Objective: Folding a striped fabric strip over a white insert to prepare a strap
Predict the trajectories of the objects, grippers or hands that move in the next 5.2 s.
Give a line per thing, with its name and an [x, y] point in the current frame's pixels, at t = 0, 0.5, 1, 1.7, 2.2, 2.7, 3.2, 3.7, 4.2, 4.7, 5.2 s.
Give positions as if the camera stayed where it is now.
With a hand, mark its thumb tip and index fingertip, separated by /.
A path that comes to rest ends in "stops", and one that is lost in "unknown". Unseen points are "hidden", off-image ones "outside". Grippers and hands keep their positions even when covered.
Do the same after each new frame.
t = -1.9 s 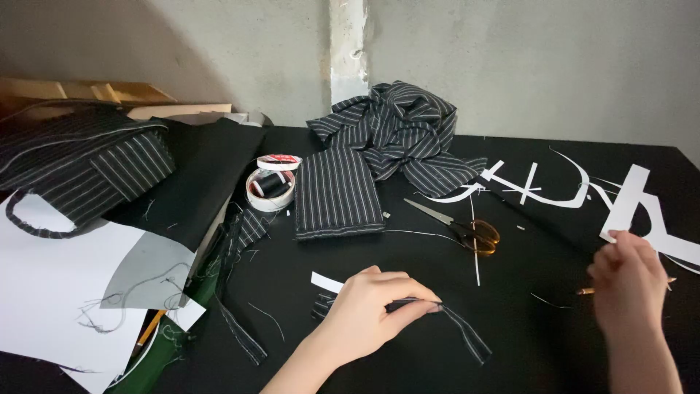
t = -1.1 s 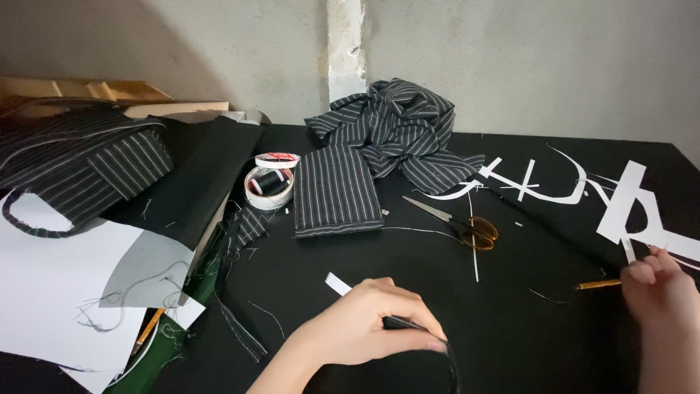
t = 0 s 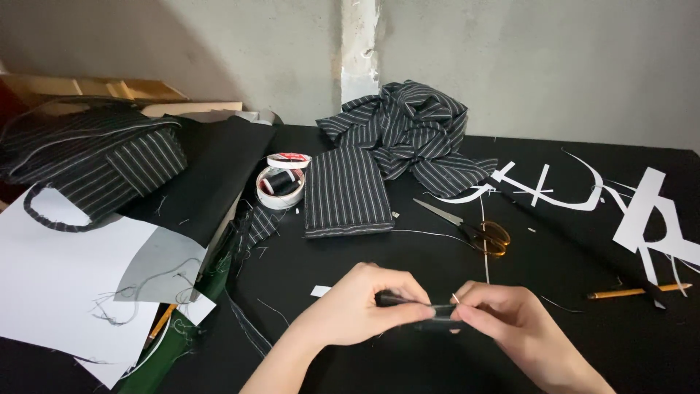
striped fabric strap with white insert: [434, 311] [435, 274] [436, 289] [434, 306] [434, 304] [434, 303] [433, 295] [438, 296] [433, 292] [426, 284] [423, 288]
sewing needle with thread: [455, 298] [480, 273] [505, 248] [413, 293] [419, 292] [425, 291] [431, 290] [432, 283] [421, 272] hidden hidden
left hand: [430, 315]/[432, 312] [444, 281]/[447, 296] [428, 299]/[441, 289] [435, 315]/[428, 310] [432, 312]/[419, 313] [433, 310]/[418, 314] [434, 302]/[424, 305] [433, 303]/[439, 299] [435, 299]/[440, 296] [423, 287]/[428, 291] [414, 288]/[418, 293]
right hand: [458, 308]/[452, 333] [443, 314]/[444, 307] [523, 269]/[507, 260] [450, 314]/[459, 334] [451, 317]/[458, 334] [455, 314]/[458, 327] [441, 309]/[438, 305] [450, 302]/[434, 281] [435, 273]/[422, 279] [525, 187]/[515, 195] outside

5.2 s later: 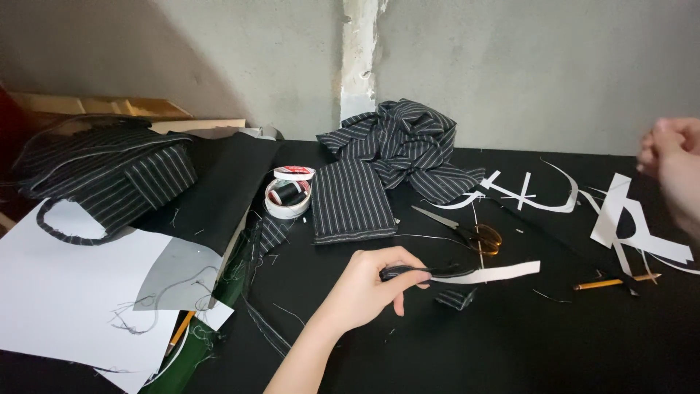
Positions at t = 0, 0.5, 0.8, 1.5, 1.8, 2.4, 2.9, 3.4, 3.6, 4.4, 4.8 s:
striped fabric strap with white insert: [433, 275] [435, 280] [431, 280] [413, 280] [412, 310] [402, 280] [421, 298] [437, 296] [432, 293] [407, 308] [380, 331]
left hand: [426, 275]/[429, 279] [428, 283]/[432, 287] [424, 287]/[430, 282] [404, 289]/[409, 281] [403, 316]/[412, 306] [393, 276]/[398, 236] [424, 292]/[424, 235] [445, 320]/[435, 296] [428, 306]/[428, 290] [396, 297]/[391, 288] [322, 370]/[317, 317]
right hand: [661, 122]/[652, 127] [680, 132]/[671, 155] [619, 171]/[606, 171] [679, 180]/[670, 181] [632, 175]/[640, 174] [474, 235]/[461, 241] [450, 271]/[443, 280] [451, 264]/[440, 262] [458, 261]/[449, 257] [439, 278]/[429, 272] [424, 284]/[414, 276]

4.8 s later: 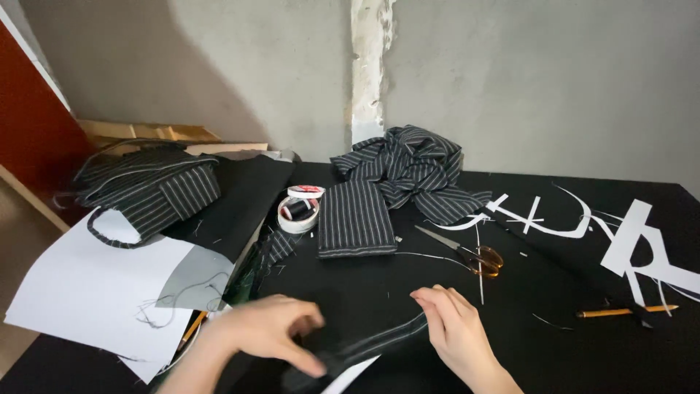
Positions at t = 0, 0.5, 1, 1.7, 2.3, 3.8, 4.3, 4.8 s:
striped fabric strap with white insert: [377, 344] [425, 311] [421, 314] [418, 316] [399, 300] [403, 298] stops
sewing needle with thread: hidden hidden hidden hidden [451, 277] [409, 296] stops
left hand: [317, 373]/[320, 327] [425, 320]/[426, 313] [417, 320]/[424, 306] [417, 318]/[419, 320] [395, 305]/[395, 311] [399, 301]/[398, 306] [399, 304]/[396, 306] [388, 300]/[390, 315]
right hand: [423, 302]/[413, 293] [452, 289]/[445, 282] [449, 294]/[442, 286] [452, 293]/[446, 285] [464, 277]/[446, 281] [415, 304]/[420, 316] stops

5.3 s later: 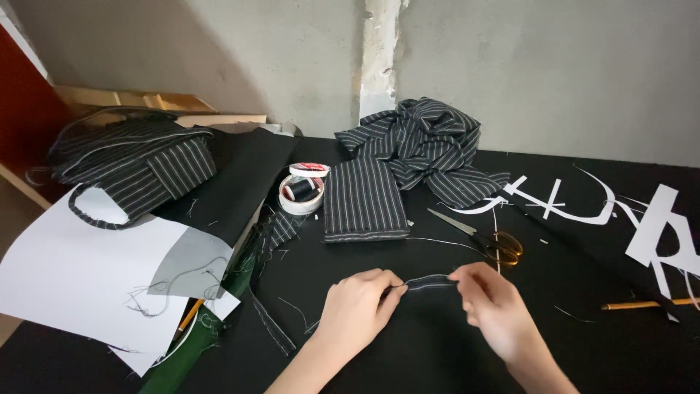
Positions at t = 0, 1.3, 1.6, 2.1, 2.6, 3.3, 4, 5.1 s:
striped fabric strap with white insert: [411, 283] [415, 293] [416, 293] [417, 294] [417, 293] [413, 288] [415, 285] [417, 308]
sewing needle with thread: hidden [420, 290] [421, 290] [420, 290] [419, 290] [411, 282] [406, 273] hidden
left hand: [401, 289]/[399, 291] [409, 295]/[401, 297] [410, 294]/[401, 296] [411, 296]/[402, 297] [405, 292]/[395, 308] [404, 289]/[407, 285] [404, 287]/[407, 286] [428, 313]/[438, 314]
right hand: [463, 276]/[448, 285] [429, 298]/[435, 311] [429, 296]/[435, 315] [430, 295]/[437, 314] [424, 297]/[430, 309] [416, 306]/[415, 304] [448, 281]/[442, 280] [663, 211]/[655, 215]

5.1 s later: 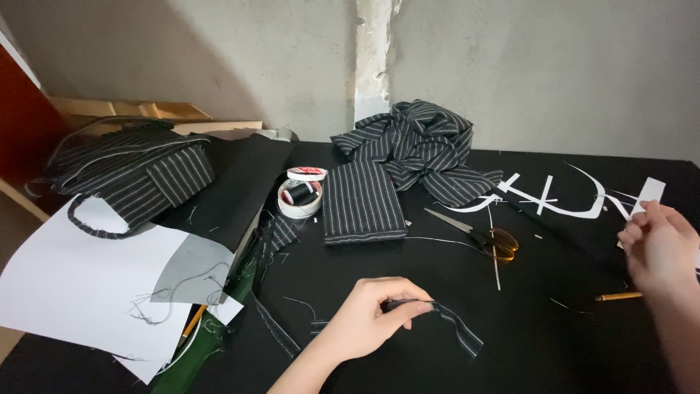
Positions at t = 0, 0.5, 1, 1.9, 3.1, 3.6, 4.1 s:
striped fabric strap with white insert: [418, 304] [419, 322] [422, 329] [430, 305] [422, 285] [420, 275] [420, 275]
left hand: [429, 309]/[438, 310] [437, 334]/[443, 334] [439, 344]/[444, 343] [425, 309]/[409, 295] [412, 280]/[413, 277] [390, 261]/[392, 260] [395, 263]/[385, 248]
right hand: [650, 203]/[642, 208] [631, 196]/[625, 194] [629, 179]/[631, 172] [424, 320]/[427, 301] [453, 276]/[447, 279] unknown

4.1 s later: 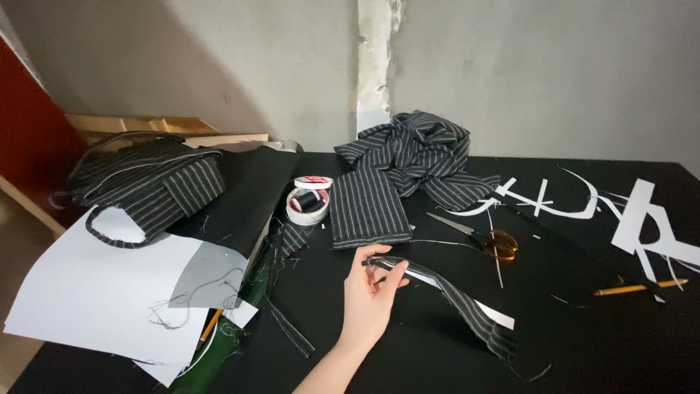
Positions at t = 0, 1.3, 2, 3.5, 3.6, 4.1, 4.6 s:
striped fabric strap with white insert: [429, 277] [427, 294] [426, 292] [427, 292] [427, 293] [423, 292] [419, 290]
left hand: [404, 266]/[394, 252] [423, 302]/[426, 288] [421, 299]/[421, 296] [422, 295]/[420, 296] [422, 294]/[419, 297] [418, 294]/[415, 297] [416, 290]/[414, 293]
right hand: [592, 362]/[560, 323] [436, 289]/[437, 300] [450, 286]/[450, 299] [437, 294]/[447, 305] [437, 293]/[446, 305] [428, 290]/[434, 302] [426, 286]/[430, 290]

